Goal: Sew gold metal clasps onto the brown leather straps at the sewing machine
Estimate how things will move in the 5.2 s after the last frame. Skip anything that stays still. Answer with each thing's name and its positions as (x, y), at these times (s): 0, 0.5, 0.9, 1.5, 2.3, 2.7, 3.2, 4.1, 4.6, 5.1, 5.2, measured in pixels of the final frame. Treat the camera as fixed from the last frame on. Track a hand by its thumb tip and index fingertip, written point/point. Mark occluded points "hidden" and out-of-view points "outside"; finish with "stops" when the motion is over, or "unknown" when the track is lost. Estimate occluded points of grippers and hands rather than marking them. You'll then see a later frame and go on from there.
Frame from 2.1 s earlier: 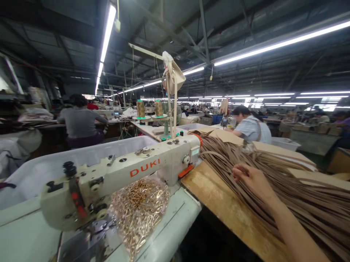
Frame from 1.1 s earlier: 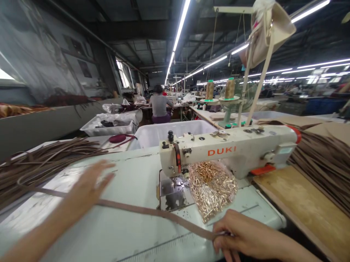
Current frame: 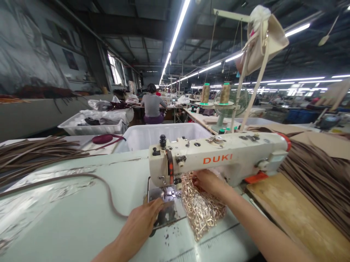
brown leather strap: (90, 175) (84, 179) (81, 179) (79, 180) (74, 181) (71, 179) (70, 180) (73, 176) (68, 177) (78, 175) (79, 175)
gold metal clasp: hidden hidden (169, 203) (168, 205) (165, 209) (164, 211) (165, 215) (166, 210) hidden hidden hidden
left hand: (157, 207)/(161, 212) (163, 211)/(167, 212) (161, 213)/(163, 218) (160, 219)/(157, 230) (163, 215)/(170, 198) (162, 216)/(169, 207) (162, 218)/(162, 223) (158, 207)/(162, 210) (160, 203)/(160, 197) (159, 210)/(164, 207) (160, 204)/(164, 201)
right hand: (197, 182)/(196, 182) (194, 190)/(188, 189) (173, 207)/(167, 202) (173, 221)/(167, 224) (173, 213)/(168, 212) (172, 215)/(162, 216) (167, 215)/(166, 219) (167, 206)/(169, 209) (172, 207)/(166, 210) (171, 206)/(167, 208) (173, 202)/(168, 203)

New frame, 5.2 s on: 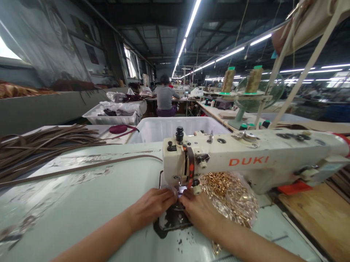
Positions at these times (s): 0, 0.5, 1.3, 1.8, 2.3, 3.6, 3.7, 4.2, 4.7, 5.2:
brown leather strap: (93, 164) (110, 158) (97, 161) (101, 161) (83, 166) (74, 159) (77, 159) (87, 156) (89, 156) (102, 152)
gold metal clasp: hidden hidden (178, 205) (178, 203) (177, 202) (185, 195) (187, 192) (187, 192) hidden hidden
left hand: (173, 205)/(177, 202) (174, 201)/(179, 196) (173, 199)/(180, 199) (173, 192)/(179, 194) (176, 191)/(179, 192) (173, 197)/(176, 194) (173, 196)/(177, 194) (173, 193)/(175, 193) stops
right hand: (187, 203)/(182, 203) (190, 208)/(183, 205) (195, 196)/(193, 200) (187, 194)/(187, 189) (179, 210)/(183, 197) (188, 192)/(188, 191) (188, 192)/(190, 192) (192, 191)/(190, 193) (192, 190)/(190, 192) (195, 195)/(189, 199)

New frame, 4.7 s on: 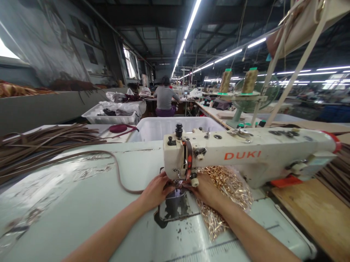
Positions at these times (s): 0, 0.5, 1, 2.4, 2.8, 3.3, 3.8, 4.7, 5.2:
brown leather strap: (93, 152) (105, 148) (104, 152) (91, 160) (75, 164) outside outside (61, 232) outside
left hand: (173, 187)/(174, 187) (172, 188)/(172, 188) (173, 187)/(172, 186) (173, 188)/(174, 188) (172, 192)/(177, 193) (174, 202)/(177, 199) (169, 192)/(176, 189) (173, 188)/(177, 188) (174, 197)/(178, 201)
right hand: (191, 185)/(188, 187) (193, 189)/(188, 193) (192, 187)/(190, 190) (187, 188)/(184, 183) (186, 191)/(189, 181) (184, 192)/(184, 184) (186, 191)/(186, 186) (193, 187)/(187, 189) (183, 190)/(183, 184)

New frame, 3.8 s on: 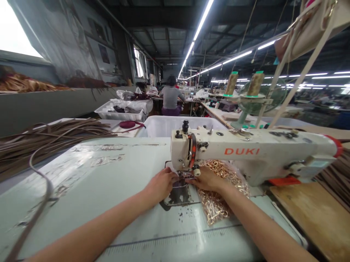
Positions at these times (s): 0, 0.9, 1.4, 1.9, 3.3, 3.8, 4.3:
brown leather strap: (25, 237) (86, 202) (68, 231) (53, 245) (67, 233) (182, 235) (186, 224)
left hand: (172, 182)/(179, 180) (176, 178)/(180, 179) (177, 185)/(180, 189) (175, 187)/(173, 191) (180, 206)/(184, 187) (176, 214)/(184, 205) (181, 224)/(183, 193)
right hand: (188, 182)/(188, 178) (194, 180)/(189, 181) (185, 181)/(186, 176) (185, 180)/(186, 176) (186, 179)/(187, 174) (192, 193)/(183, 186) (190, 192)/(181, 186)

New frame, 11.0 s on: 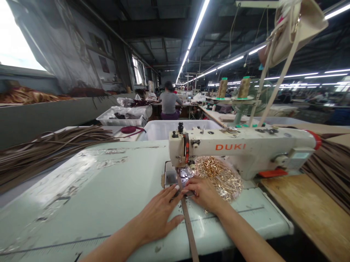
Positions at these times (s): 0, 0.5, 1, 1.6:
brown leather strap: (182, 193) (181, 191) (181, 187) (179, 182)
left hand: (181, 218)/(184, 193) (179, 216)/(185, 194) (180, 208)/(186, 195) (180, 189)/(182, 187)

